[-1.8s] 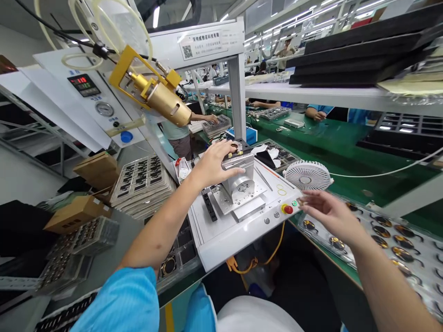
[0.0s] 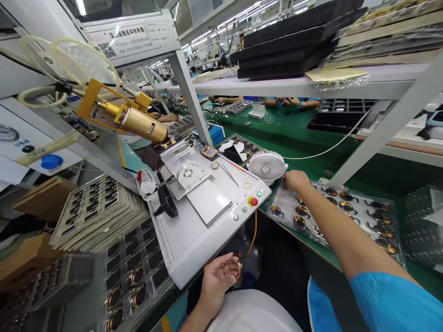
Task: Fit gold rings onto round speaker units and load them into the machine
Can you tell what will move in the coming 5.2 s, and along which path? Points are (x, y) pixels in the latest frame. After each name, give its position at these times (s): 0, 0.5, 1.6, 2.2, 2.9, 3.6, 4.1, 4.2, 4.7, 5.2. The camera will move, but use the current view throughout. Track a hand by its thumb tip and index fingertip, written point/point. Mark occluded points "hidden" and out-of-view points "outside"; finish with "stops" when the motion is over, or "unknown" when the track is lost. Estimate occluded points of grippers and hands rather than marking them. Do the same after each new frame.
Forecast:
gold ring: (234, 268) (243, 265) (236, 276) (236, 279) (219, 261) (223, 266) (223, 266) (224, 266) (207, 250) (218, 253)
round black unit with flex cable: (285, 180) (261, 233) (209, 240) (219, 244) (212, 256) (215, 262) (213, 261) (213, 261) (192, 253) (197, 259)
left hand: (235, 280)/(232, 257) (248, 280)/(246, 246) (250, 299)/(229, 241) (248, 308)/(236, 253) (222, 279)/(216, 248) (229, 284)/(218, 252) (229, 284)/(217, 254) (232, 283)/(220, 256) (209, 257)/(205, 239) (229, 264)/(205, 233)
right hand: (286, 181)/(284, 180) (268, 230)/(262, 227) (222, 245)/(224, 235) (226, 249)/(235, 244) (223, 258)/(233, 258) (219, 266)/(229, 256) (214, 267)/(229, 265) (216, 264)/(233, 265) (220, 207)/(232, 212) (216, 241)/(230, 242)

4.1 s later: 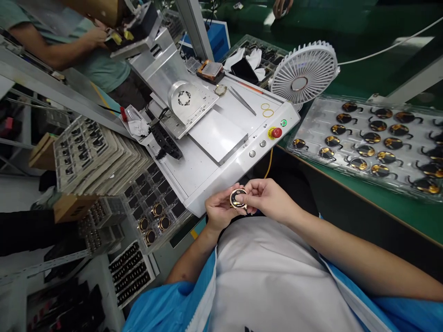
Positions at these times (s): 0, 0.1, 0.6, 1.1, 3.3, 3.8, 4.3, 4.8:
gold ring: (239, 199) (240, 199) (219, 186) (232, 189) hidden hidden hidden hidden
gold ring: (131, 28) (131, 28) (131, 28) (131, 28) (131, 28) (169, 46) (267, 79) (277, 150)
gold ring: (157, 209) (157, 209) (157, 209) (157, 209) (151, 215) (103, 187) (134, 20) hidden
round black unit with flex cable: (239, 198) (240, 198) (218, 186) (232, 189) hidden hidden hidden hidden
left hand: (246, 213)/(231, 189) (248, 212)/(234, 191) (222, 193)/(215, 176) (244, 197)/(215, 171) (162, 206)/(160, 218) (124, 193)/(134, 195) (160, 39)/(164, 59) (168, 116)/(158, 95)
right hand: (231, 201)/(245, 198) (233, 199)/(249, 198) (231, 141)/(245, 146) (230, 177)/(246, 178) unknown

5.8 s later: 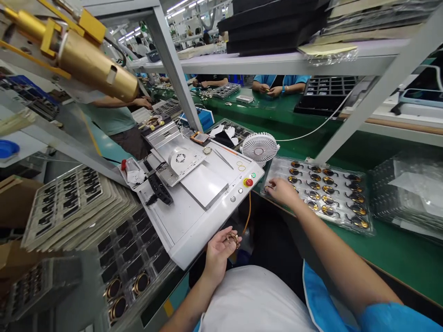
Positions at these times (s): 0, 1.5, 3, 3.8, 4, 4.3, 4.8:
gold ring: (232, 241) (222, 252) (235, 250) (221, 242) (222, 243) stops
round black unit with flex cable: (269, 187) (224, 230) (229, 217) (221, 239) stops
left hand: (234, 243)/(231, 229) (214, 262)/(222, 228) (241, 264)/(235, 237) (224, 257)/(216, 231) (225, 256)/(214, 232) (226, 257)/(215, 232) (228, 256)/(218, 233)
right hand: (264, 191)/(264, 188) (229, 228)/(226, 235) (224, 226)/(228, 221) (218, 244)/(229, 234) (220, 244)/(227, 234) (221, 245)/(228, 234) (214, 244)/(229, 243)

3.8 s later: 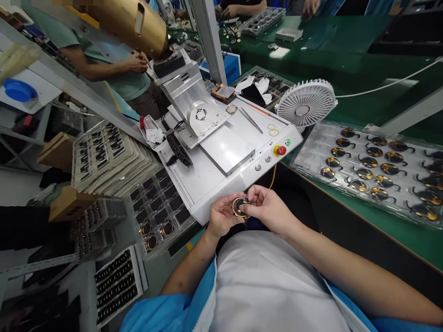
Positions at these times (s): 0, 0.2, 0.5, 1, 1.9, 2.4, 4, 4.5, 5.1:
gold ring: (165, 59) (165, 59) (165, 59) (165, 59) (165, 59) (165, 59) (165, 59) (165, 59) (201, 77)
gold ring: (167, 229) (167, 229) (167, 229) (167, 229) (167, 229) (167, 229) (167, 229) (169, 230) (163, 166)
round black unit with flex cable: (242, 205) (241, 206) (242, 207) (243, 207) (234, 201) (237, 199) hidden hidden hidden
left hand: (244, 221)/(236, 196) (244, 221)/(234, 197) (246, 222)/(235, 197) (247, 221)/(237, 199) (243, 211)/(228, 185) (245, 208)/(233, 185) (131, 206)/(148, 205) (179, 234)/(174, 238) (158, 176)/(159, 181)
right hand: (239, 210)/(251, 202) (241, 209)/(249, 201) (242, 211)/(250, 201) (234, 209)/(249, 209) (243, 155)/(256, 161) (236, 200)/(248, 204) unknown

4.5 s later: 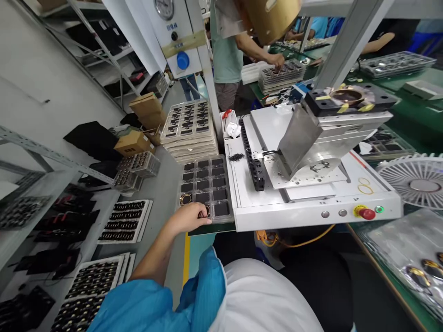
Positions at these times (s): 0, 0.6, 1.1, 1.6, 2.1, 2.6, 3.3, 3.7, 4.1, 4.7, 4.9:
gold ring: (347, 95) (338, 97) (434, 150) (366, 222) (365, 232) (306, 245) (290, 246) (300, 246) (322, 262) (285, 236) (287, 242)
gold ring: (204, 212) (251, 161) (344, 98) (331, 96) (314, 71) (314, 71) (314, 71) (314, 71) (314, 71) (314, 71) hidden
round black unit with flex cable: outside outside outside outside outside outside outside outside (350, 252) (303, 220) (305, 225)
left hand: (212, 221)/(205, 222) (253, 169)/(247, 173) (363, 97)/(343, 108) (359, 144)/(351, 101) (310, 232)/(309, 221) (306, 254)/(305, 232) (295, 258)/(293, 237) (304, 259)/(300, 238) (323, 276)/(331, 241) (288, 245)/(293, 219) (288, 250)/(294, 221)

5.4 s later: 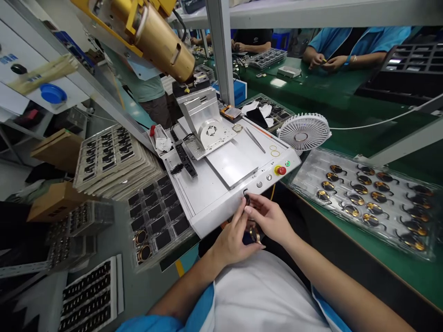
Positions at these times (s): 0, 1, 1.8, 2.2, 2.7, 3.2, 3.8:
gold ring: (255, 236) (240, 220) (244, 227) (242, 226) (238, 214) (237, 213) (241, 215)
round black unit with flex cable: (247, 198) (261, 214) (252, 225) (249, 224) (241, 215) stops
left hand: (263, 251)/(251, 207) (244, 234)/(239, 210) (249, 243)/(239, 214) (248, 242)/(236, 215) (240, 225)/(233, 206) (247, 225)/(231, 196) (249, 224)/(235, 199)
right hand: (246, 205)/(244, 197) (253, 215)/(260, 217) (244, 228)/(252, 216) (237, 229)/(249, 222) (234, 207)/(245, 203) (250, 176)/(261, 182) (241, 216)/(248, 218)

